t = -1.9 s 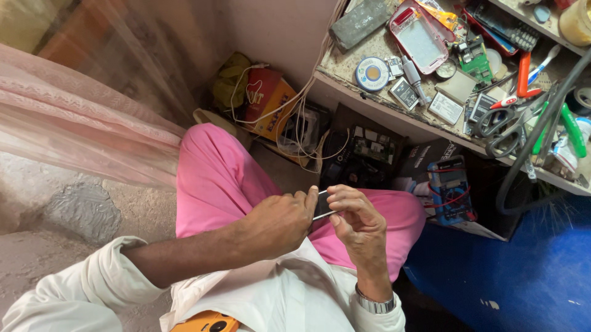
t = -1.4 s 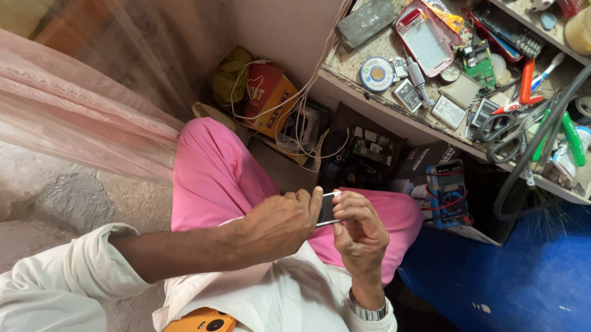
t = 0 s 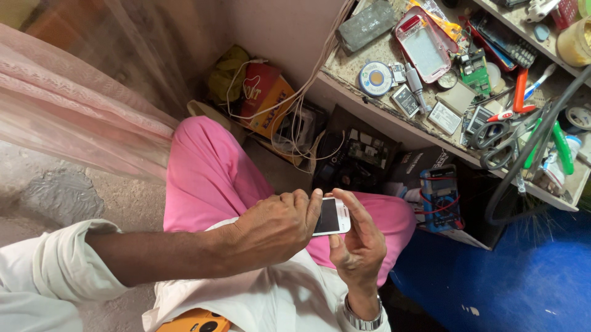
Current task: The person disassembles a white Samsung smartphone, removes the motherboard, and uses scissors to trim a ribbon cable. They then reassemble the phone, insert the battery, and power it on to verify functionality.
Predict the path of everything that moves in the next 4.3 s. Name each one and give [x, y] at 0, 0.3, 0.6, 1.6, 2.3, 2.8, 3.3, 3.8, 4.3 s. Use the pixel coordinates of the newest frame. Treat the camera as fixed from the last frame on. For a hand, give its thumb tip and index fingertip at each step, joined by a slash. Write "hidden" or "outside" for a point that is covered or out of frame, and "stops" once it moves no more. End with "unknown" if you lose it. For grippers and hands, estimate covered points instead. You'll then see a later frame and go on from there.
white Samsung smartphone: [326, 217] [327, 217] [328, 217] [330, 210] [337, 206] [342, 214] [339, 222] [337, 203] [333, 174]
left hand: [294, 217]/[311, 185] [295, 216]/[312, 185] [296, 216]/[314, 185] [305, 217]/[336, 174] [313, 214]/[345, 181] [337, 242]/[357, 180] [322, 251]/[333, 211] [337, 234]/[324, 201] [338, 201]/[318, 176]
right hand: [329, 231]/[348, 193] [330, 231]/[348, 194] [331, 232]/[350, 194] [373, 233]/[358, 191] [367, 212]/[337, 194] [372, 217]/[337, 201] [375, 225]/[339, 208] [375, 195]/[337, 194] [341, 195]/[334, 189]

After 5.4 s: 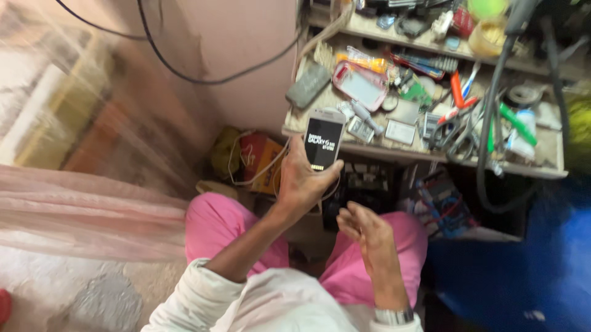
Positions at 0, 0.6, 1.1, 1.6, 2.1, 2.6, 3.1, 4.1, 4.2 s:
white Samsung smartphone: [322, 141] [325, 90] [325, 86] [328, 88] [327, 86] [352, 113] [373, 165] [325, 83] [324, 84]
left hand: [340, 162]/[314, 145] [346, 111]/[320, 94] [347, 105]/[322, 88] [347, 107]/[322, 90] [347, 108]/[321, 91] [353, 121]/[343, 101] [347, 156]/[353, 145] [345, 104]/[317, 86] [344, 104]/[317, 86]
right hand: [361, 213]/[350, 207] [348, 253]/[353, 243] [357, 248]/[363, 236] [350, 249]/[361, 245] [343, 243]/[348, 234] [337, 239]/[343, 228] stops

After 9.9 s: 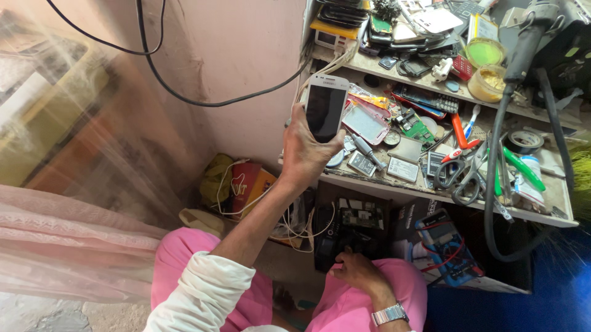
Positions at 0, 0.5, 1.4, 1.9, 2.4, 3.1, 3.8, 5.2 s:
left hand: [344, 131]/[320, 111] [345, 131]/[321, 113] [344, 132]/[320, 113] [344, 131]/[320, 113] [344, 130]/[321, 112] [343, 132]/[320, 113] [345, 132]/[320, 114] [341, 143]/[312, 120]
right hand: [333, 273]/[338, 261] [333, 273]/[338, 260] [333, 273]/[338, 260] [333, 273]/[338, 261] [333, 274]/[338, 261] [333, 272]/[338, 260] [332, 273]/[337, 261] [384, 218]/[391, 202]

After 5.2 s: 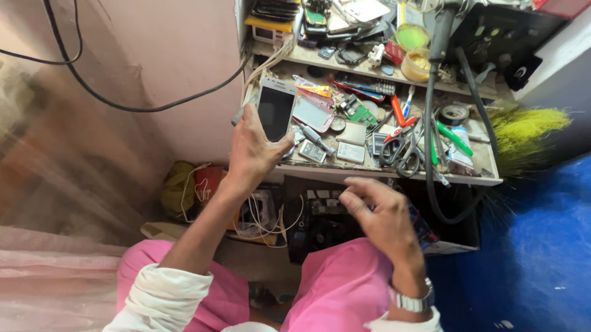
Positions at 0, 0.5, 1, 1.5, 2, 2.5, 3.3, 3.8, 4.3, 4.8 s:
white Samsung smartphone: [275, 110] [267, 108] [257, 110] [256, 207] [253, 232] [249, 255] [247, 276] [248, 280] stops
black and silver phone battery: [380, 145] [381, 146] [378, 132] [275, 228] [243, 251] [232, 278] [221, 295] [221, 300] stops
left hand: [294, 133]/[262, 115] [288, 130]/[261, 103] [276, 132]/[262, 107] [247, 225]/[279, 184] [261, 255]/[276, 207] [245, 299]/[277, 229] [247, 314]/[273, 246] [247, 316]/[275, 248] [245, 320]/[277, 249] [259, 307]/[276, 254]
right hand: [346, 198]/[351, 182] [378, 158]/[378, 128] [389, 132]/[380, 112] [291, 242]/[287, 208] [261, 267]/[262, 243] [257, 289]/[255, 272] [242, 312]/[247, 283] [242, 317]/[248, 288] [239, 321]/[247, 290] [246, 312]/[251, 289]

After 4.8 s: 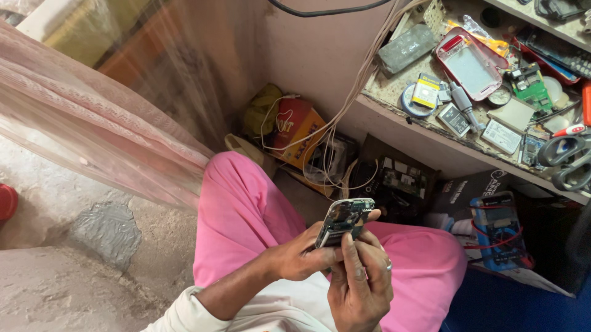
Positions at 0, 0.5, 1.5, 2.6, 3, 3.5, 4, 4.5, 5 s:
white Samsung smartphone: [342, 228] [336, 227] [349, 244] [353, 217] [353, 219] [352, 220] [356, 222] hidden hidden
left hand: [345, 254]/[373, 211] [334, 248]/[364, 212] [346, 266]/[367, 242] [358, 248]/[363, 213] [358, 250]/[361, 217] [357, 250]/[359, 216] [361, 252]/[359, 213] [335, 232]/[326, 194] [331, 240]/[328, 196]
right hand: [326, 252]/[345, 234] [322, 254]/[343, 228] [341, 262]/[374, 235] [377, 230]/[370, 221] [374, 230]/[369, 223] [372, 229]/[367, 225] [377, 229]/[370, 224] [324, 186]/[320, 179] [336, 174]/[331, 171]

